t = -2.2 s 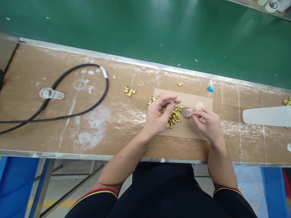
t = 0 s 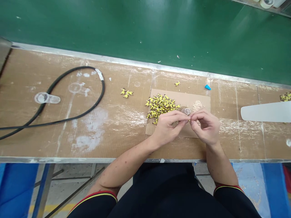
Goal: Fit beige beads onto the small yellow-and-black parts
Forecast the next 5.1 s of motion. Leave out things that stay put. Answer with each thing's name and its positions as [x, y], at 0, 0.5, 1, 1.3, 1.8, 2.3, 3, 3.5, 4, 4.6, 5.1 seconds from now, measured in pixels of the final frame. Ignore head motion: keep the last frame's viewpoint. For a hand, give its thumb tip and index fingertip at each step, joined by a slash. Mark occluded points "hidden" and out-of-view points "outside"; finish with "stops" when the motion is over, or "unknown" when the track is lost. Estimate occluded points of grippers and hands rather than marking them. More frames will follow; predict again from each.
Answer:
small yellow-and-black part: [189, 120] [188, 121] [144, 90] [124, 92] hidden hidden hidden hidden hidden hidden hidden
small yellow-and-black part: hidden hidden [157, 129] [157, 129] [157, 129] [158, 126] [164, 118] [184, 124] [184, 130] [172, 105] [173, 108]
beige bead: hidden hidden hidden hidden hidden hidden hidden [186, 124] [187, 126] [190, 112] [190, 110]
left hand: [187, 120]/[192, 122] [185, 122]/[193, 115] [141, 93]/[144, 91] [130, 91]/[132, 90] [154, 131]/[154, 135] [154, 127]/[151, 129] [162, 120]/[161, 124] [186, 125]/[185, 126] [191, 126]/[185, 130] [174, 108]/[170, 105] [175, 110]/[173, 108]
right hand: [191, 121]/[191, 123] [190, 121]/[190, 124] [208, 110]/[207, 108] [204, 113]/[203, 113] [204, 112]/[203, 115] [202, 116]/[201, 118] [170, 132]/[171, 137] [189, 125]/[185, 126] [187, 126]/[186, 128] [192, 112]/[190, 113] [191, 111]/[190, 112]

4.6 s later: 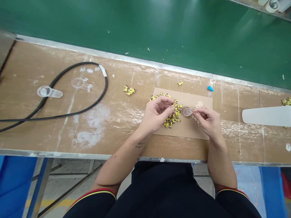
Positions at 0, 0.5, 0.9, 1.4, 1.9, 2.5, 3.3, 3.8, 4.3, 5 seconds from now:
small yellow-and-black part: [175, 105] [176, 108] [178, 108] [187, 121] [190, 122] [190, 121] [187, 122] stops
beige bead: [192, 113] [192, 111] [192, 111] [195, 120] [192, 123] [191, 123] [189, 122] stops
left hand: [177, 108]/[173, 104] [178, 109]/[175, 107] [178, 111]/[178, 110] [186, 120]/[188, 120] [188, 122]/[189, 123] [188, 122]/[191, 124] [183, 123]/[188, 110] [184, 123]/[185, 107] [184, 123]/[185, 106] [182, 124]/[182, 110]
right hand: [193, 112]/[191, 114] [193, 112]/[191, 113] [193, 111]/[192, 112] [195, 121]/[194, 121] [192, 123]/[191, 124] [191, 122]/[190, 123] [189, 122]/[188, 125] [190, 123]/[189, 123] [189, 123]/[190, 125] [188, 123]/[189, 127]

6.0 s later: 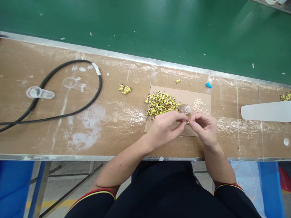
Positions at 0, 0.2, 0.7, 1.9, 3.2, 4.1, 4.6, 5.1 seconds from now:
small yellow-and-black part: [188, 122] [188, 123] [188, 125] [188, 125] [188, 128] [149, 95] [121, 88] hidden
left hand: [185, 122]/[187, 123] [186, 122]/[190, 124] [187, 125]/[190, 121] [185, 125]/[189, 120] [188, 127]/[185, 116] [147, 97]/[149, 96] [114, 92]/[120, 86] [154, 105]/[157, 102]
right hand: [188, 122]/[189, 125] [188, 122]/[190, 126] [188, 123]/[191, 127] [187, 125]/[188, 128] [190, 126]/[189, 127] [205, 114]/[204, 116] [210, 109]/[210, 109] [200, 114]/[198, 117]

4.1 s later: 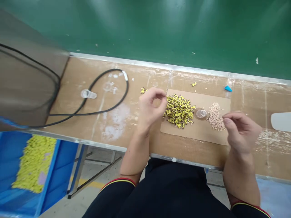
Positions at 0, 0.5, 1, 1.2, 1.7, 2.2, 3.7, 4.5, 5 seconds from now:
small yellow-and-black part: [166, 97] [143, 90] hidden hidden hidden hidden hidden hidden hidden
small yellow-and-black part: hidden hidden hidden hidden [172, 99] [176, 105] [178, 103] [177, 104] [174, 102]
left hand: [164, 99]/[166, 98] [137, 94]/[141, 89] [169, 106]/[172, 104] [168, 106]/[169, 106] [173, 101]/[174, 102] [180, 106]/[171, 116] [178, 103]/[179, 109] [176, 103]/[178, 108] [173, 103]/[172, 105]
right hand: [222, 118]/[221, 121] [229, 113]/[228, 113] [216, 118]/[214, 121] [220, 117]/[217, 120] [221, 115]/[219, 115] [222, 115]/[217, 115] [212, 116]/[210, 118] [209, 116]/[208, 119] [208, 114]/[206, 115]

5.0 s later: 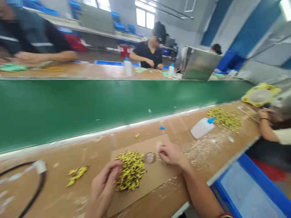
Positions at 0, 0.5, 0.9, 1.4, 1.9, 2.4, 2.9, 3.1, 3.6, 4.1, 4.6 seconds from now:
small yellow-and-black part: [122, 164] [127, 168] [143, 172] [150, 170] [148, 172] [149, 171] [139, 169] [135, 169] [124, 168] [129, 164] [145, 170]
beige bead: hidden hidden [163, 152] [152, 171] [149, 171] [150, 170] [150, 176] [150, 174] [156, 156] [155, 156] [156, 161]
left hand: [119, 166]/[121, 168] [127, 169]/[128, 169] [140, 171]/[145, 171] [150, 171]/[154, 172] [149, 171]/[150, 176] [151, 170]/[150, 174] [149, 176]/[149, 180] [150, 174]/[151, 177] [124, 167]/[122, 167] [129, 162]/[125, 163] [145, 167]/[142, 166]
right hand: [162, 154]/[161, 156] [161, 149]/[161, 150] [162, 152]/[164, 155] [152, 171]/[154, 175] [152, 172]/[148, 174] [152, 170]/[148, 172] [151, 175]/[149, 178] [152, 172]/[150, 177] [158, 156]/[156, 158] [156, 157]/[155, 159] [156, 160]/[157, 162]

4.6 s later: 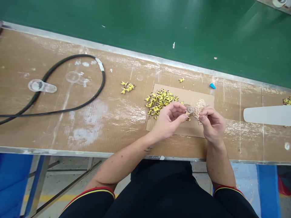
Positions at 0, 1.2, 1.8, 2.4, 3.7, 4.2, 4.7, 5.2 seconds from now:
beige bead: [199, 116] [196, 119] [194, 120] [197, 118] [191, 120] stops
left hand: [191, 116]/[185, 112] [190, 118]/[185, 117] [194, 121]/[187, 112] [192, 118]/[186, 113] [193, 120]/[188, 119] [192, 122]/[189, 120] [189, 121]/[190, 121] [186, 122]/[190, 121]
right hand: [200, 115]/[198, 117] [198, 118]/[196, 121] [197, 120]/[194, 121] [199, 118]/[197, 119] [193, 119]/[191, 120] [192, 121]/[191, 122] stops

